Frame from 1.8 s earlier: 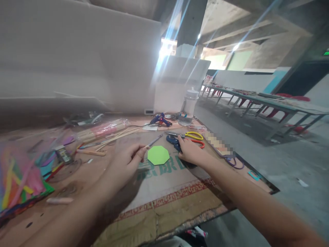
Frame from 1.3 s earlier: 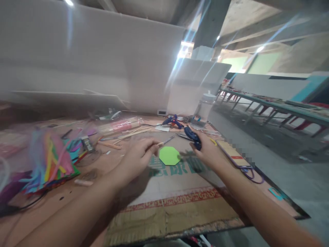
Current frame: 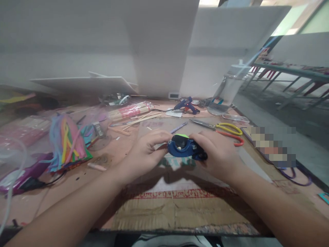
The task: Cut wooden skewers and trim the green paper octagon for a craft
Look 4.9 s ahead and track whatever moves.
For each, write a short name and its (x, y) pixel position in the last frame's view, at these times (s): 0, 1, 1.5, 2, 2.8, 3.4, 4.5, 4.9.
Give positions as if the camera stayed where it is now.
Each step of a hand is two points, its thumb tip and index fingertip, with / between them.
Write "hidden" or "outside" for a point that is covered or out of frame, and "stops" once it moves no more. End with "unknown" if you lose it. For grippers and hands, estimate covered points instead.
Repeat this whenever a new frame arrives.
blue-handled cutter: (186, 148) (199, 133) (212, 151) stops
red and yellow scissors: (218, 129) (218, 129) (213, 127) (220, 125) (189, 142) (189, 143) stops
short wooden skewer piece: (169, 142) (172, 135) (165, 126) (168, 128) hidden hidden hidden hidden
left hand: (173, 146)/(181, 148) (170, 136)/(177, 135) (162, 128)/(169, 126) (166, 130)/(172, 131) (161, 136)/(168, 136) (165, 137)/(169, 140) (166, 138)/(168, 144) (166, 138)/(168, 144)
right hand: (197, 150)/(188, 140) (193, 141)/(198, 131) (211, 129)/(209, 126) (224, 127)/(220, 120) (182, 153)/(187, 140) (180, 158)/(186, 139) (178, 162)/(184, 141) (178, 162)/(183, 142)

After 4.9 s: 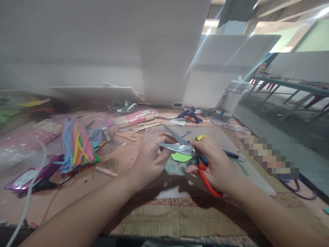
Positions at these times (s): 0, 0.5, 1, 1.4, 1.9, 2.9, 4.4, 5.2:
left hand: (174, 145)/(175, 151) (176, 146)/(176, 151) (172, 144)/(175, 148) (173, 144)/(176, 150) (171, 146)/(175, 151) (175, 141)/(176, 149) (171, 142)/(179, 143) (172, 143)/(175, 150)

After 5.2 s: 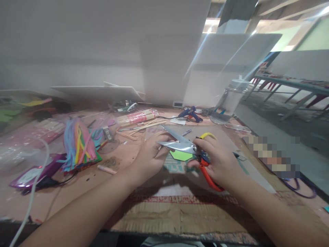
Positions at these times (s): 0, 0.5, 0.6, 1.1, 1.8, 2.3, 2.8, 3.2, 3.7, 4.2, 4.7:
red and yellow scissors: (195, 149) (199, 146) (199, 145) (195, 149) (195, 149) (198, 147) (195, 148) (194, 148) (194, 148) (201, 143) (198, 146)
left hand: (172, 142)/(176, 149) (175, 138)/(179, 145) (175, 138)/(178, 144) (176, 141)/(179, 145) (176, 142)/(177, 148) (177, 140)/(180, 142) (176, 141)/(179, 144) (177, 141)/(178, 145) (178, 139)/(178, 146) (176, 137)/(178, 141) (174, 132)/(174, 141)
right hand: (187, 165)/(192, 148) (189, 157)/(193, 144) (189, 158)/(195, 142) (185, 167)/(192, 146) (186, 165)/(191, 148) (188, 162)/(193, 143) (186, 164)/(191, 144) (184, 164)/(190, 147) (187, 162)/(190, 147) (191, 150)/(195, 140) (188, 156)/(193, 142)

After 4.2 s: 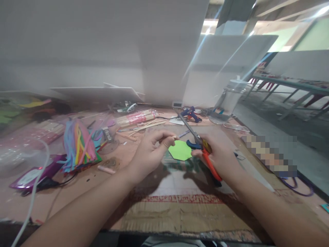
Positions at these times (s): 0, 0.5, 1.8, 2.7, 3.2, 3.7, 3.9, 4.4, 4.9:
red and yellow scissors: (200, 143) (197, 145) (196, 145) (221, 139) stops
long wooden skewer: hidden hidden hidden hidden hidden (150, 122) (126, 145) (129, 153) (127, 140)
left hand: (175, 137)/(177, 141) (173, 132)/(173, 141) (173, 137)/(174, 147) (150, 142)/(154, 139) unknown
right hand: (191, 149)/(194, 140) (188, 156)/(192, 141) (188, 159)/(193, 143) (184, 139)/(180, 133) (138, 143)/(133, 141) (131, 137)/(134, 137) (125, 147)/(129, 147) (124, 154)/(126, 147) (119, 155)/(124, 152)

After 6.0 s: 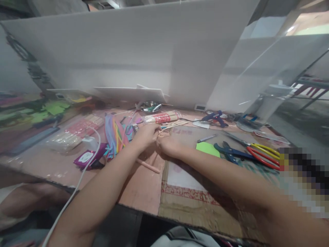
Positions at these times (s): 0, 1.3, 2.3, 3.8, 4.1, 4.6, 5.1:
green paper octagon: (208, 149) (208, 149) (208, 149) (207, 152) (207, 152) (181, 112) (187, 114)
long wooden skewer: hidden (241, 144) (233, 150) (254, 129) (247, 132) (245, 135) (242, 135)
left hand: (157, 131)/(162, 131) (224, 157)/(220, 164) (226, 165)/(231, 170) (209, 159)/(201, 142) (209, 163)/(204, 142) (179, 113)/(179, 120) (188, 116)/(183, 121)

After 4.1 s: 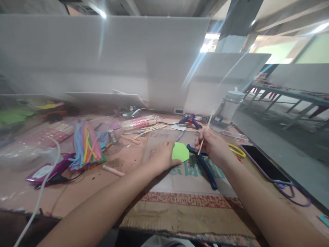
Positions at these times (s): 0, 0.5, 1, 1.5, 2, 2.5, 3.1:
green paper octagon: (180, 152) (152, 115) (156, 116) (172, 152) (171, 153) (172, 153) (175, 132)
long wooden skewer: (206, 131) (205, 134) (204, 134) (203, 134) (196, 141) (201, 135) (207, 131)
left hand: (181, 163)/(178, 143) (150, 117)/(151, 123) (157, 119)/(155, 124) (166, 147)/(166, 142) (184, 157)/(185, 160) (172, 156)/(170, 139) (164, 136)/(166, 140)
right hand: (201, 129)/(200, 139) (202, 130)/(200, 139) (201, 131)/(197, 137) (200, 131)/(196, 138) (193, 137)/(190, 144) (195, 134)/(193, 141) (203, 130)/(200, 135)

